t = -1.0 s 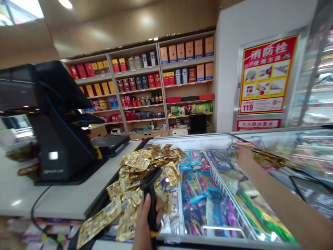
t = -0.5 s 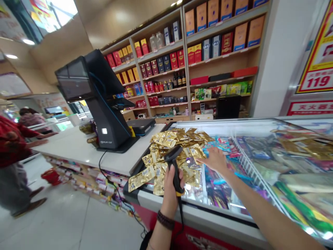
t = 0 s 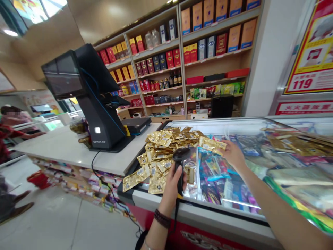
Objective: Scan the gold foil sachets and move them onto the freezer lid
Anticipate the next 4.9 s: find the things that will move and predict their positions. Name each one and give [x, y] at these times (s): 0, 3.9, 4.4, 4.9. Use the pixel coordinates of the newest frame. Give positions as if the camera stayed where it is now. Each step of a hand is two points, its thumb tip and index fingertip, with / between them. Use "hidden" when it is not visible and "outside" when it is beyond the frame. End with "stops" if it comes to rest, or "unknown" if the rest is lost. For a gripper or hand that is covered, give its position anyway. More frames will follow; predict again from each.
black handheld barcode scanner: [180, 165] [161, 166] [171, 165] [196, 162]
gold foil sachet: hidden [200, 145] [213, 144] [210, 144]
left hand: [183, 165]/[182, 171] [161, 164]/[165, 168] [173, 165]/[174, 171] [199, 162]/[198, 167]

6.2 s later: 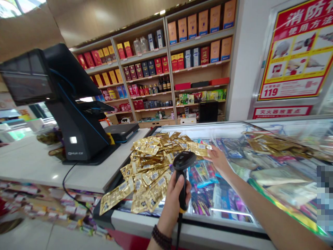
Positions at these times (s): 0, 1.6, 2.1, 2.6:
black handheld barcode scanner: [182, 172] [152, 176] [155, 177] [161, 178]
gold foil sachet: hidden [198, 155] [197, 157] [190, 157]
left hand: [183, 175]/[184, 179] [152, 176]/[156, 187] [156, 178]/[159, 184] [162, 178]/[164, 183]

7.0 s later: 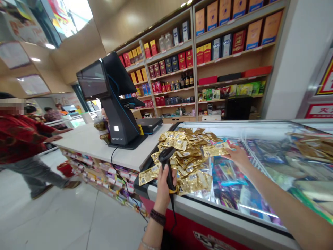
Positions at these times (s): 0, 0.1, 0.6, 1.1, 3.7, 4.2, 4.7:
black handheld barcode scanner: hidden [172, 165] [215, 164] [216, 163] [180, 163] [194, 164] [207, 162]
gold foil sachet: [216, 149] [226, 149] [234, 146] [234, 147] hidden hidden hidden
gold foil sachet: hidden hidden hidden hidden [201, 149] [224, 148] [232, 140]
right hand: [223, 147]/[223, 147] [234, 149]/[233, 148] [243, 149]/[244, 147] [243, 149]/[242, 148] [200, 148]/[206, 153] [236, 148]/[240, 153] [242, 146]/[244, 145]

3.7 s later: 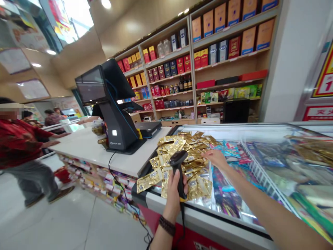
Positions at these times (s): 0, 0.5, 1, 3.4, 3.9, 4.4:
black handheld barcode scanner: [178, 169] [193, 169] [206, 167] hidden [169, 169] [216, 172]
gold foil sachet: [200, 153] [223, 152] [231, 144] hidden hidden hidden
gold foil sachet: hidden [220, 160] [220, 160] [220, 160] [229, 156] [241, 152]
left hand: [180, 169]/[181, 175] [195, 169]/[195, 176] [210, 168]/[209, 173] unknown
right hand: [199, 152]/[205, 157] [235, 152]/[240, 157] [241, 149]/[243, 149] [228, 147]/[233, 150] unknown

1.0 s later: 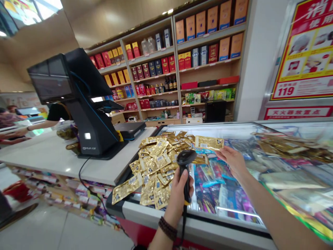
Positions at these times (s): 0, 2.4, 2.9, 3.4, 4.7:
black handheld barcode scanner: [185, 169] hidden [147, 175] [194, 173] [176, 166]
gold foil sachet: [198, 160] [198, 160] [206, 156] [214, 152] [252, 144]
right hand: [217, 148]/[219, 147] [207, 146]/[211, 149] unknown

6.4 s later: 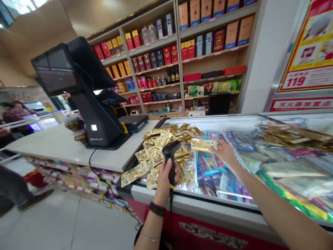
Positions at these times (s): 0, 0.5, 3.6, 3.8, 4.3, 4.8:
black handheld barcode scanner: [170, 159] [195, 159] [159, 160] [158, 159] [162, 159] [166, 159]
gold foil sachet: hidden hidden [185, 138] [185, 138] [192, 142] [199, 141]
left hand: [172, 158]/[173, 163] [198, 161]/[195, 166] [159, 158]/[162, 163] [159, 159]/[162, 163] [163, 159]/[165, 162] [169, 159]/[170, 164]
right hand: [207, 146]/[212, 145] [209, 144]/[210, 144] [188, 136]/[189, 132] [187, 141]/[186, 137] [198, 140]/[201, 140] unknown

